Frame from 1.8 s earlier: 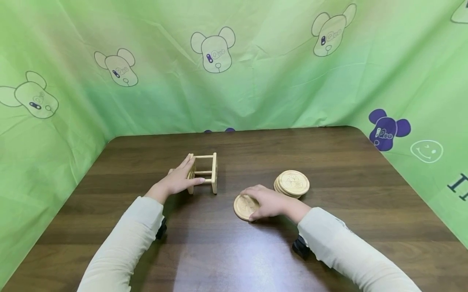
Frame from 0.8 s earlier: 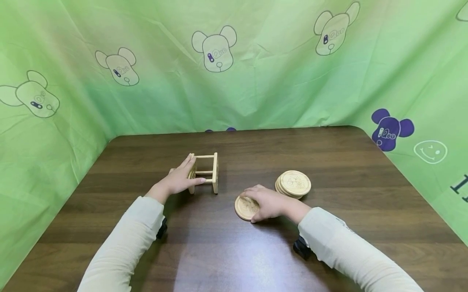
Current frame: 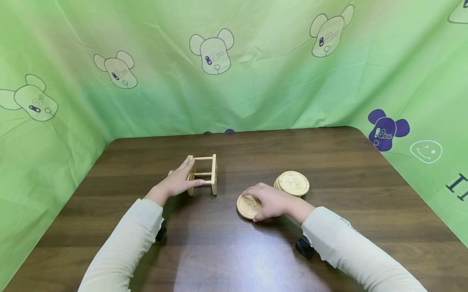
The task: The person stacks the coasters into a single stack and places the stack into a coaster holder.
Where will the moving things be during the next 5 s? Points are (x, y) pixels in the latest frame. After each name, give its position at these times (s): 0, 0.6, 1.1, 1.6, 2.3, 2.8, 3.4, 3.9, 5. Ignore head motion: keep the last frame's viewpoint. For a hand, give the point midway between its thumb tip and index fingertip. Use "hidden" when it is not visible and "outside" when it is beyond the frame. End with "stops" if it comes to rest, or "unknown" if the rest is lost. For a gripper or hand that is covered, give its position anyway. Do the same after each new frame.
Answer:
round wooden coaster: (250, 206) (260, 197) (268, 191) (277, 187) (292, 183) (294, 182) stops
right hand: (260, 207) (270, 198) (278, 193) (287, 189) (300, 185) (303, 184) (303, 183) (304, 183) (317, 174)

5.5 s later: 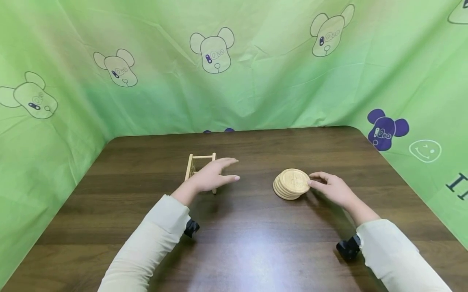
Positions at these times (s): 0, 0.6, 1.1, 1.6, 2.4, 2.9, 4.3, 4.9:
round wooden coaster: (295, 180) (295, 180) (294, 180) (293, 180) (293, 180) (289, 177) (264, 167) (238, 162)
stack of round wooden coasters: (292, 184) (292, 184) (292, 184) (291, 184) (291, 183) (288, 181) (267, 168) (243, 163)
left hand: (251, 168) (278, 177) (291, 178) (295, 178) (297, 178) (295, 177) (271, 164) (247, 159)
right hand: (321, 178) (317, 182) (315, 184) (313, 183) (313, 182) (310, 179) (285, 170) (262, 163)

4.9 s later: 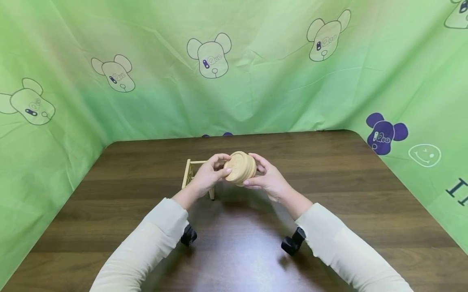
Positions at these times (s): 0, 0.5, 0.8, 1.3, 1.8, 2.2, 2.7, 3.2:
round wooden coaster: (235, 167) (215, 163) (205, 163) (195, 166) (192, 171) stops
stack of round wooden coasters: (240, 168) (220, 164) (211, 163) (203, 166) (200, 171) stops
left hand: (244, 164) (223, 160) (214, 160) (205, 164) (202, 168) stops
right hand: (259, 168) (238, 162) (228, 162) (218, 164) (214, 169) (215, 171) (219, 170) (221, 170)

